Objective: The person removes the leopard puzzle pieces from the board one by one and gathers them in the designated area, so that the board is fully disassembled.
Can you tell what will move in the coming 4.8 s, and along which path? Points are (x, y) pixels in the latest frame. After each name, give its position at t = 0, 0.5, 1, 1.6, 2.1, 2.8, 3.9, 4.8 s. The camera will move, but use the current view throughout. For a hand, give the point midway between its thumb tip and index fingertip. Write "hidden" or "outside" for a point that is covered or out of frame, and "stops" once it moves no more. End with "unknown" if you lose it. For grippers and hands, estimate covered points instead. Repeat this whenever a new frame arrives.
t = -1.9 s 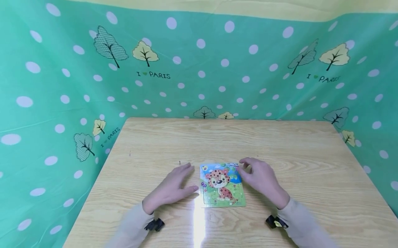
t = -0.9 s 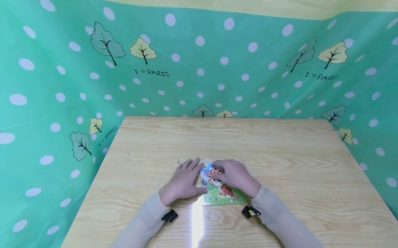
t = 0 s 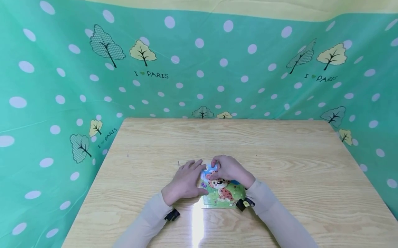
puzzle piece with sky and leopard ear: (210, 172) (210, 172) (210, 173) (210, 172) (215, 170) (233, 163) (266, 153) (269, 151)
right hand: (208, 175) (208, 175) (209, 170) (211, 167) (217, 164) (236, 157) (271, 148) (274, 145)

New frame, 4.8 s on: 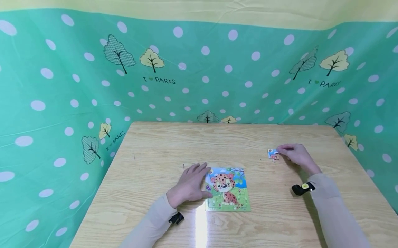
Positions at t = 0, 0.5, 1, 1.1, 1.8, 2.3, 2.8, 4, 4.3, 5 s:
right hand: (278, 149) (272, 148) (260, 155) (258, 156) (242, 164) (228, 172) (221, 177) stops

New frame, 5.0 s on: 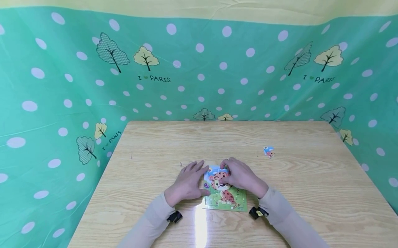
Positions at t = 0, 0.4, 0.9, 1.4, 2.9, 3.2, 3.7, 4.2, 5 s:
puzzle piece with spotted leopard forehead: (222, 173) (221, 173) (221, 171) (221, 170) (227, 169) (233, 166) (242, 160) (250, 156) (264, 152)
right hand: (218, 177) (219, 174) (222, 168) (224, 166) (231, 166) (238, 162) (247, 157) (256, 153) (271, 148)

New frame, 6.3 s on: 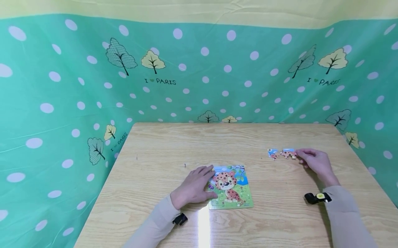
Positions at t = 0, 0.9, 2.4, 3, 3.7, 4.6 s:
right hand: (298, 151) (298, 151) (264, 158) (239, 175) (234, 178) (235, 179)

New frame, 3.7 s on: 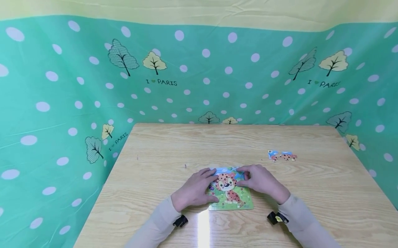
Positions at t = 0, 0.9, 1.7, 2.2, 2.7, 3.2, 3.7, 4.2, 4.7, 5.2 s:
puzzle piece with green leaves and sky: (238, 175) (239, 174) (238, 171) (237, 171) (238, 168) (240, 166) (243, 165) (257, 159) (271, 156) (284, 154)
right hand: (235, 179) (235, 180) (233, 174) (234, 174) (240, 165) (242, 163) (245, 161) (260, 155) (275, 151) (288, 148)

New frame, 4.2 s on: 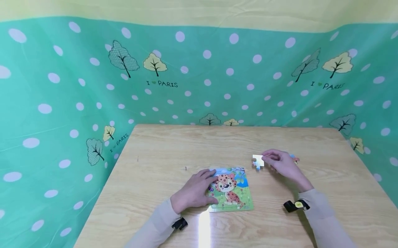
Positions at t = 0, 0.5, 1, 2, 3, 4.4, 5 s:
puzzle piece with green leaves and sky: (258, 162) (272, 158) (286, 157) (302, 156) (304, 160) stops
right hand: (261, 157) (276, 154) (290, 151) (308, 151) (308, 152) (273, 156) (256, 163)

